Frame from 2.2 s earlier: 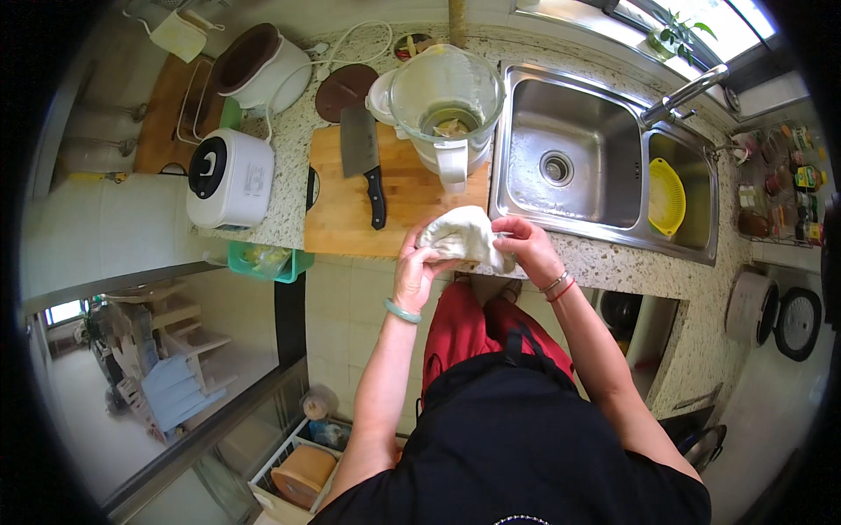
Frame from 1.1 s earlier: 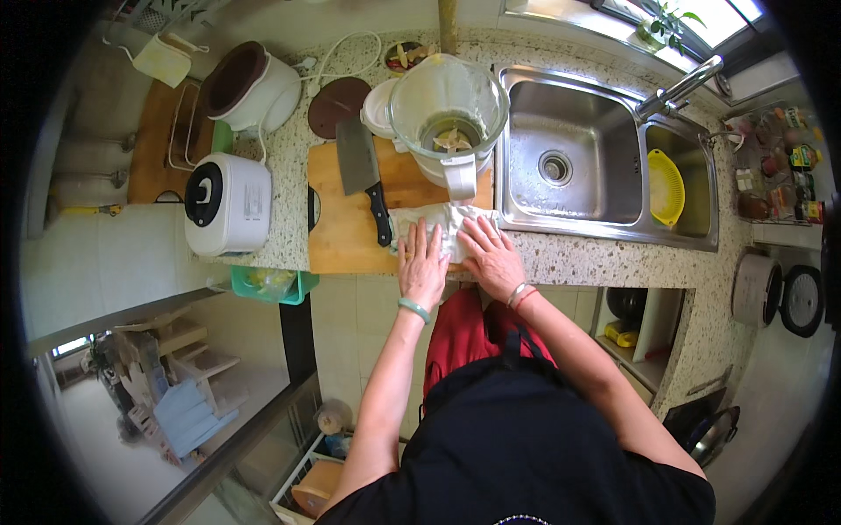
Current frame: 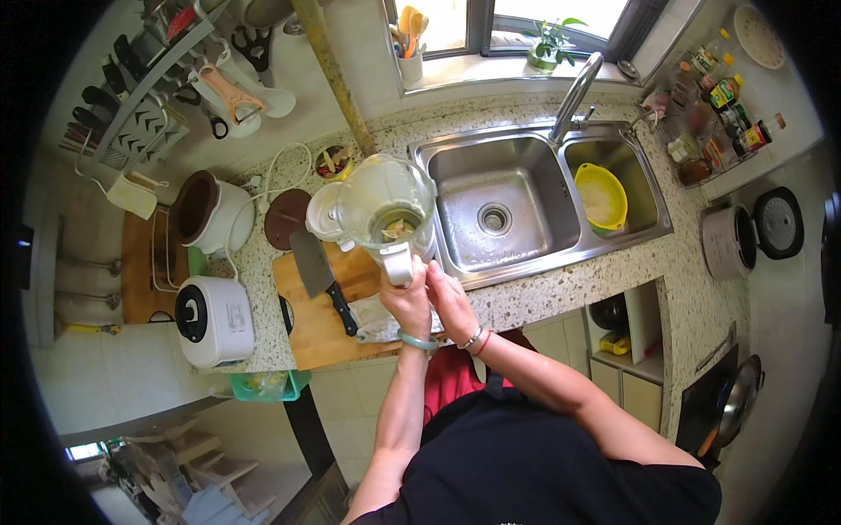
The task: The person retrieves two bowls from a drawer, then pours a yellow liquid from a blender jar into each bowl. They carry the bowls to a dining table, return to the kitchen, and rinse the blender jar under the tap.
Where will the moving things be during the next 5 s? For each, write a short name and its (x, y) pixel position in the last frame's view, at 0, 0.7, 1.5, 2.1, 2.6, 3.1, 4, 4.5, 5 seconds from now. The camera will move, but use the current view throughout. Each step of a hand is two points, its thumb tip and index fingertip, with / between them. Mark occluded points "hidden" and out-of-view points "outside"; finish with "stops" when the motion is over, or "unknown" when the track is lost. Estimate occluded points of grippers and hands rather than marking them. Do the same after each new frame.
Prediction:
glass blender jar with white handle: (389, 213) (505, 192) (536, 171) (535, 172) (534, 175) stops
chrome faucet lever: (585, 115) (585, 115) (591, 118) (592, 132) hidden hidden hidden hidden hidden
left hand: (417, 259)/(411, 258) (507, 230)/(497, 229) (533, 203)/(521, 197) (532, 202)/(520, 195) (530, 203)/(519, 199) (527, 205)/(516, 200) stops
right hand: (433, 266)/(411, 265) (583, 198)/(568, 226) (590, 111)/(582, 131) (590, 109)/(585, 128) (591, 135)/(557, 143) (586, 136)/(553, 145) (587, 142)/(564, 147) stops

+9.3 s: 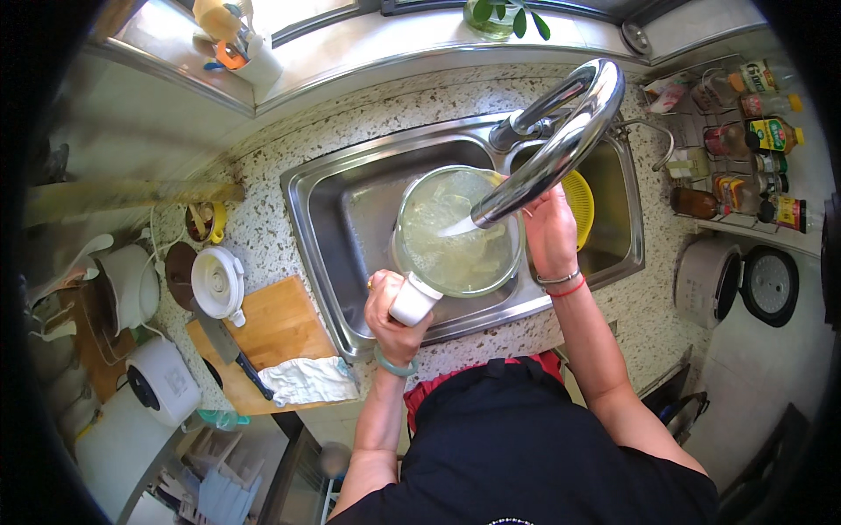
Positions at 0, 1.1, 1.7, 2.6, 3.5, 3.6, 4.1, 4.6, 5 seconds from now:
glass blender jar with white handle: (457, 235) (469, 224) (474, 218) (463, 276) (298, 396) (294, 396) (297, 388) (274, 383) (274, 383)
left hand: (430, 305)/(412, 296) (427, 293)/(413, 279) (439, 285)/(421, 270) (430, 351)/(411, 343) (310, 452)/(289, 442) (302, 449)/(284, 439) (296, 434)/(279, 425) (287, 450)/(276, 440) (376, 471)/(358, 482)
right hand: (562, 177)/(520, 176) (606, 153)/(582, 132) (605, 135)/(582, 115) (590, 222)/(524, 216) (319, 382)/(282, 382) (313, 384)/(278, 381) (314, 409)/(283, 385) (409, 436)/(360, 408) (497, 469)/(457, 444)

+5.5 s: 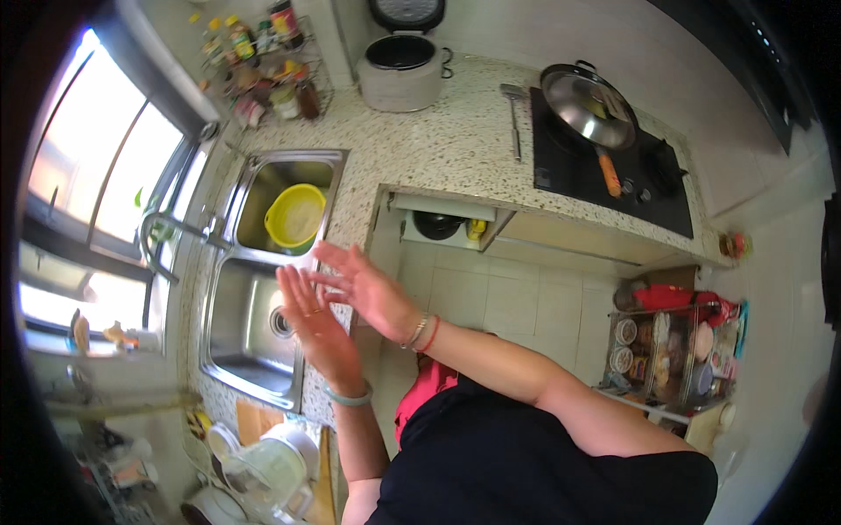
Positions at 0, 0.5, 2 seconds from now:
round stove knob: (628, 188) (628, 188) (607, 194)
left hand: (282, 310)/(283, 271) (580, 196)/(571, 167) (608, 199)/(599, 188)
right hand: (360, 246)/(323, 246) (627, 200)/(595, 177) (606, 200)/(613, 188)

